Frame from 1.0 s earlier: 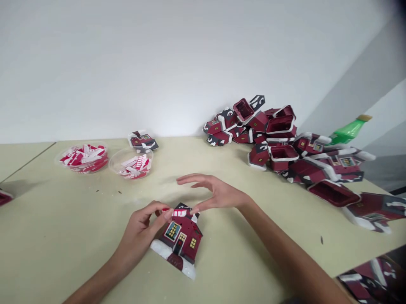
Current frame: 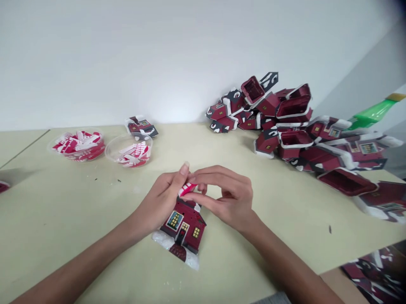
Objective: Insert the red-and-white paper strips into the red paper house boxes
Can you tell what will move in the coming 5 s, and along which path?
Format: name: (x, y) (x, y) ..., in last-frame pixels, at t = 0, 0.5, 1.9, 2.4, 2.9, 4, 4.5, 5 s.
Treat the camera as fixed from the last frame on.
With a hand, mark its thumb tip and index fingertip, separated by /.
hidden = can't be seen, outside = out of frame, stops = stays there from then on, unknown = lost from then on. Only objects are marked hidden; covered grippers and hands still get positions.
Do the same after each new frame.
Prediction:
red paper house box: (181, 231) (184, 226) (187, 237) (55, 213) outside hidden hidden hidden
red paper house box: (141, 128) (141, 128) (141, 128) (141, 128) (141, 128) (164, 106) (212, 187) (188, 215)
red-and-white paper strip: (187, 189) (186, 210) (185, 219) hidden hidden hidden hidden hidden
left hand: (190, 163)/(191, 196) (188, 253)/(180, 193) (176, 239)/(193, 206) unknown
right hand: (185, 197)/(189, 186) (193, 215)/(191, 213) (199, 233)/(187, 231) (238, 242)/(227, 215) (253, 211)/(246, 189) (219, 148)/(223, 139) (214, 152)/(206, 156) (202, 156)/(201, 150)

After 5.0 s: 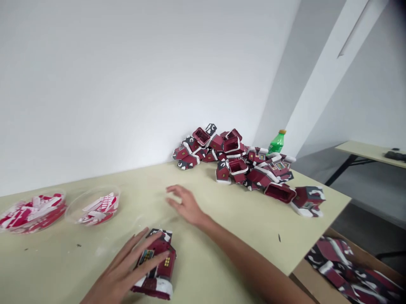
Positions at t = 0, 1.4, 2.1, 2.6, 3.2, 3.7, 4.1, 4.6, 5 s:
red paper house box: (155, 263) (90, 266) (99, 266) (101, 266) (100, 270) stops
red paper house box: (223, 171) (137, 246) (151, 251) (153, 248) (152, 250) (148, 250) stops
left hand: outside/(161, 254) (100, 272)/(101, 257) (106, 272)/(107, 260) (107, 272)/(110, 261) (110, 271)/(112, 260) (78, 216)/(83, 207) (110, 204)/(112, 195) (106, 195)/(100, 193) (117, 197)/(107, 195)
right hand: (168, 198)/(166, 192) (128, 233)/(140, 218) (131, 222)/(147, 227) (143, 215)/(153, 220) (144, 214)/(153, 220) (162, 194)/(176, 204) (180, 200)/(184, 209) (171, 206)/(172, 206) (170, 209)/(171, 214)

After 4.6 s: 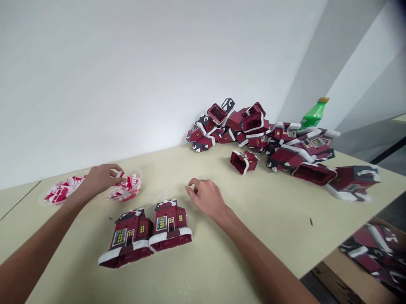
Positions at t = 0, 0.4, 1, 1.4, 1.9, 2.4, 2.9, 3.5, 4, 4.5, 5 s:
red paper house box: (128, 238) (128, 238) (128, 238) (128, 238) (128, 238) (128, 238) (128, 238) (128, 238) (128, 238) (118, 245) outside
red paper house box: (170, 225) (170, 225) (170, 225) (170, 225) (170, 225) (170, 225) (170, 225) (170, 225) (170, 225) (162, 228) outside
red-and-white paper strip: hidden (131, 174) (151, 181) (126, 186) (104, 221) (126, 227) (128, 226) (127, 227) (135, 226) (123, 230) hidden
red-and-white paper strip: hidden hidden (158, 182) (174, 179) (163, 211) (160, 215) (158, 215) (158, 217) (157, 215) (156, 216) (25, 293)
left hand: (126, 176)/(121, 175) (136, 178)/(128, 176) (164, 188)/(159, 184) (132, 189)/(141, 180) (101, 218)/(106, 214) (118, 230)/(122, 221) (119, 231)/(123, 228) (117, 234)/(125, 229) (121, 235)/(132, 230) (115, 263)/(128, 219) outside
right hand: (189, 187)/(189, 187) (188, 190)/(189, 194) (159, 200)/(163, 175) (173, 186)/(170, 179) (164, 210)/(158, 211) (164, 215)/(157, 212) (167, 213)/(158, 216) (167, 215)/(163, 224) (163, 216)/(168, 230) (160, 256)/(153, 207) outside/(25, 279)

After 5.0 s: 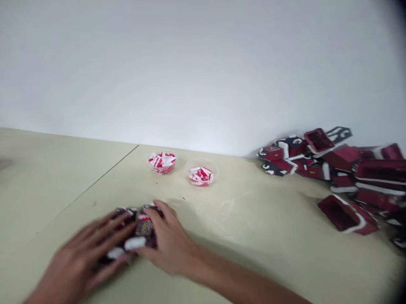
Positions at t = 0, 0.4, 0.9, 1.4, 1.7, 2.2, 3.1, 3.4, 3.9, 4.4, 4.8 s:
red paper house box: (121, 232) (14, 171) hidden hidden hidden hidden hidden hidden hidden hidden hidden
red paper house box: (145, 228) (113, 151) stops
red paper house box: (348, 215) (348, 215) (345, 209) (312, 201) (265, 218) (251, 248) (272, 254) (272, 254) (264, 251) stops
red-and-white paper strip: hidden hidden hidden hidden hidden (202, 171) (265, 218) (256, 220) (250, 231) (253, 234) (256, 234)
left hand: (123, 247)/(134, 221) (54, 187)/(56, 163) (182, 195)/(181, 178) (210, 213)/(204, 206) (201, 169)/(199, 166) (208, 175)/(202, 174) (270, 210)/(257, 219) (257, 224)/(247, 224) (246, 243)/(246, 221) (247, 248)/(247, 222) (245, 247)/(244, 221)
right hand: (128, 250)/(143, 207) (84, 209)/(90, 181) (316, 215)/(316, 193) (320, 209)/(319, 194) (281, 233)/(269, 212) (275, 272)/(259, 245) (271, 228)/(267, 213) (262, 226)/(258, 219) (259, 235)/(253, 229) (262, 238)/(257, 235) (266, 238)/(259, 236)

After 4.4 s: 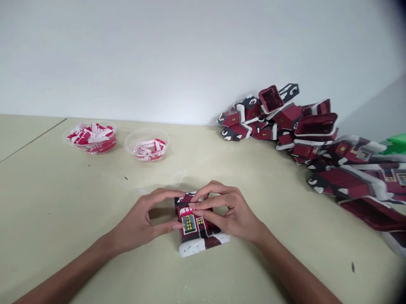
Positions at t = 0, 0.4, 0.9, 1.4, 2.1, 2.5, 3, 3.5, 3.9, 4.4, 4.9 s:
red paper house box: (199, 225) (200, 224) (200, 226) (200, 226) (200, 228) (205, 231) hidden hidden hidden hidden hidden
red paper house box: (271, 100) (271, 100) (271, 100) (271, 100) (271, 100) (271, 100) (271, 100) (271, 100) (266, 94) (265, 98) (264, 86)
left hand: (183, 224)/(188, 197) (182, 224)/(186, 197) (181, 224)/(186, 197) (182, 225)/(189, 200) (186, 231)/(187, 196) (212, 243)/(201, 199) unknown
right hand: (196, 212)/(189, 211) (199, 212)/(191, 212) (198, 213)/(191, 213) (202, 211)/(191, 214) (205, 218)/(199, 227) (217, 204)/(199, 199) (221, 182)/(212, 178) (249, 159)/(255, 143) (256, 103)/(263, 99) (258, 112)/(262, 109) (255, 96)/(260, 94)

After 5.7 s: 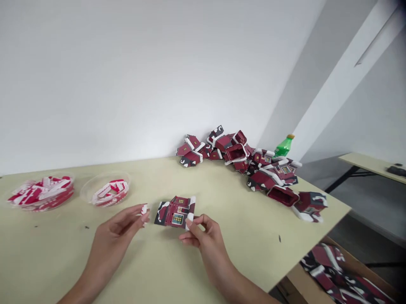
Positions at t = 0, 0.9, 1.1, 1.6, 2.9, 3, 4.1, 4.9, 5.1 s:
red paper house box: (176, 212) (157, 235) (157, 235) (162, 226) (161, 225) (162, 224) (168, 226) hidden hidden
red-and-white paper strip: (145, 209) (136, 227) (134, 232) (157, 212) (156, 215) (156, 214) (165, 215) hidden hidden
left hand: (148, 215)/(144, 207) (135, 225)/(139, 230) (131, 228)/(141, 230) (156, 240)/(154, 214) (158, 244)/(160, 217) (158, 242)/(159, 215) (173, 239)/(169, 209) unknown
right hand: (187, 217)/(193, 225) (142, 231)/(135, 222) (132, 242)/(129, 232) (159, 215)/(153, 211) (166, 219)/(160, 228) (166, 217)/(158, 225) (175, 204)/(167, 213) (181, 199)/(176, 210) (177, 202)/(174, 207)

